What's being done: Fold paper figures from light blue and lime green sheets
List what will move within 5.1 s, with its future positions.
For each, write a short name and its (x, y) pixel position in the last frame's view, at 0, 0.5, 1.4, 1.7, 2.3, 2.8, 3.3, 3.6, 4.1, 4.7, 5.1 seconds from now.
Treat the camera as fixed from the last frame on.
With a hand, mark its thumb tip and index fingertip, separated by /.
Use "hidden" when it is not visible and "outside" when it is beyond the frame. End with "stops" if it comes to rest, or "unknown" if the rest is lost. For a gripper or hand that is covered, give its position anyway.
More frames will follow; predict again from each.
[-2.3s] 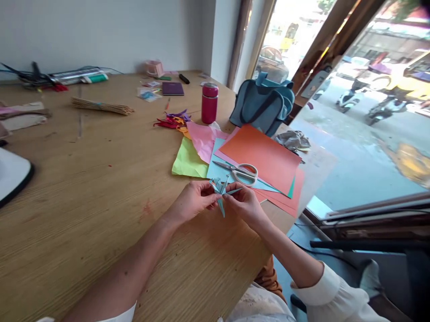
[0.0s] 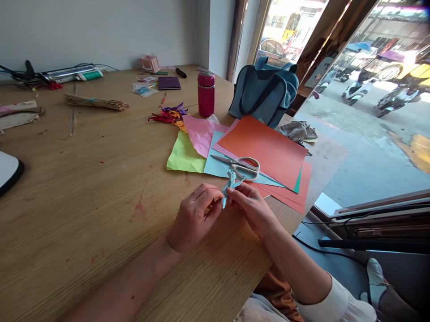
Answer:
light blue origami figure: (230, 185) (230, 185) (229, 187) (227, 187) (229, 185) (228, 186) (223, 186) (223, 186) (219, 186) (213, 186) (216, 188)
left hand: (219, 199)/(226, 201) (221, 196)/(218, 199) (223, 193)/(216, 197) (220, 196)/(217, 199) (210, 182)/(210, 184) (216, 186)/(218, 188) (221, 197)/(221, 197) (222, 199)/(221, 198) (220, 194)/(216, 197) (222, 193)/(218, 195) (226, 198)/(222, 198)
right hand: (226, 189)/(229, 197) (225, 191)/(228, 197) (221, 196)/(227, 202) (220, 197)/(223, 199) (223, 195)/(228, 199) (222, 196)/(227, 201) (219, 199)/(224, 201) (219, 199)/(220, 200) (219, 198)/(223, 194) (222, 196)/(222, 197) (223, 196)/(230, 195)

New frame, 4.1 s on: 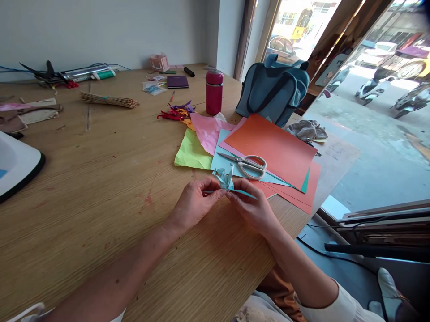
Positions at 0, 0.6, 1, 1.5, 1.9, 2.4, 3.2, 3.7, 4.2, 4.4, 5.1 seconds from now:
light blue origami figure: (225, 182) (219, 181) (222, 183) (221, 185) (217, 186) (218, 189) (226, 186) (222, 188) stops
left hand: (226, 190)/(222, 192) (228, 189)/(224, 190) (232, 193)/(228, 194) (230, 193)/(229, 196) (227, 192)/(223, 193) (229, 196)/(219, 196) (228, 198)/(231, 194) (229, 200)/(226, 195) (229, 199)/(223, 198) (228, 199)/(225, 198) (229, 194)/(221, 195)
right hand: (225, 194)/(229, 190) (228, 192)/(229, 193) (229, 191)/(235, 191) (228, 194)/(231, 192) (224, 198)/(232, 197) (224, 196)/(230, 190) (226, 194)/(233, 191) (227, 194)/(230, 190) (228, 199)/(228, 187) (227, 200)/(224, 195) (236, 190)/(233, 181)

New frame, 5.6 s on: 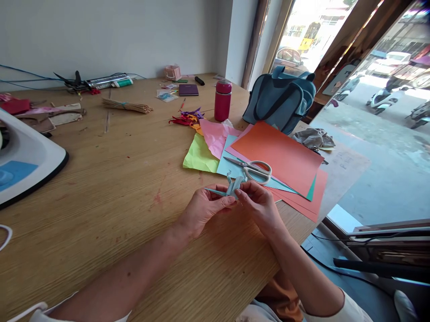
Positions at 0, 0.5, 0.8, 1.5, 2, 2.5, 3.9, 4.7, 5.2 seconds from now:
light blue origami figure: (232, 188) (224, 192) (222, 190) (220, 188) (220, 189) (220, 188) (220, 187) (215, 183) (211, 184)
left hand: (238, 198)/(232, 192) (232, 201)/(223, 196) (229, 198)/(225, 192) (230, 196)/(227, 198) (230, 196)/(226, 201) (228, 196)/(220, 206) (228, 195)/(221, 204) (227, 193)/(224, 197) (228, 191)/(221, 198)
right hand: (235, 190)/(238, 195) (231, 196)/(230, 194) (230, 197)/(233, 200) (228, 196)/(232, 201) (228, 195)/(233, 201) (228, 196)/(232, 201) (233, 198)/(235, 205) (233, 206)/(223, 203) (235, 204)/(225, 201)

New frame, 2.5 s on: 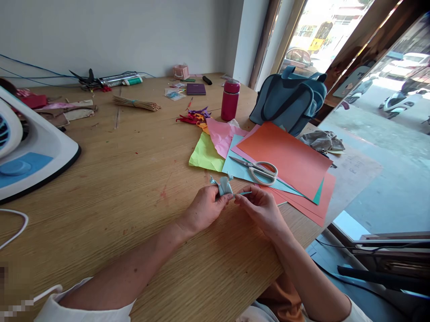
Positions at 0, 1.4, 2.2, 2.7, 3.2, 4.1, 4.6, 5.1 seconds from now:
light blue origami figure: (225, 187) (226, 186) (220, 182) (217, 182) (221, 184) stops
left hand: (233, 195)/(225, 205) (233, 194)/(225, 202) (233, 192)/(229, 196) (233, 190)/(226, 196) (236, 191)/(232, 196) stops
right hand: (234, 194)/(237, 200) (239, 197)/(240, 204) (238, 205)/(229, 202) (240, 204)/(230, 199) (232, 199)/(235, 203) (237, 199)/(236, 203) (238, 198)/(234, 200) (233, 198)/(230, 200)

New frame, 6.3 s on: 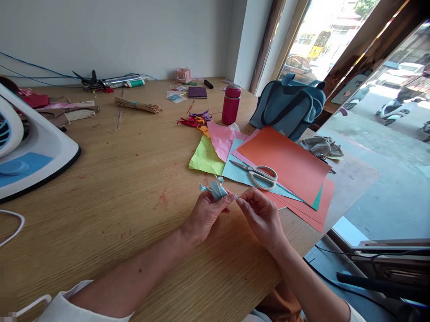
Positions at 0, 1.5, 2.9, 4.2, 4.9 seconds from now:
light blue origami figure: (218, 190) (229, 185) (245, 196) (244, 197) (249, 191)
left hand: (237, 195)/(232, 201) (236, 193)/(233, 198) (239, 204)/(238, 210) (224, 203)/(227, 205) (231, 204)/(235, 202)
right hand: (238, 199)/(241, 207) (245, 193)/(246, 200) (241, 195)/(242, 204) (233, 204)/(240, 203) (242, 196)/(242, 197)

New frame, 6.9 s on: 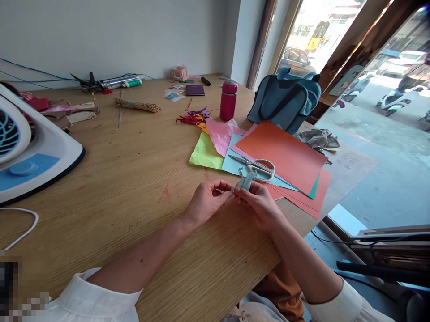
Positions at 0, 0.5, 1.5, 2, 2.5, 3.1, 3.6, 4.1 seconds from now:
left hand: (236, 192)/(233, 194) (234, 194)/(236, 195) (232, 194)/(236, 195) (237, 192)/(235, 195) (235, 191)/(227, 185) (234, 190)/(227, 187) (231, 191)/(231, 183) (230, 198)/(228, 194)
right hand: (234, 189)/(237, 192) (234, 188)/(237, 192) (236, 187)/(239, 194) (234, 188)/(237, 193) (231, 189)/(237, 195) (233, 187)/(236, 193) (232, 186)/(236, 193) (226, 194)/(233, 200)

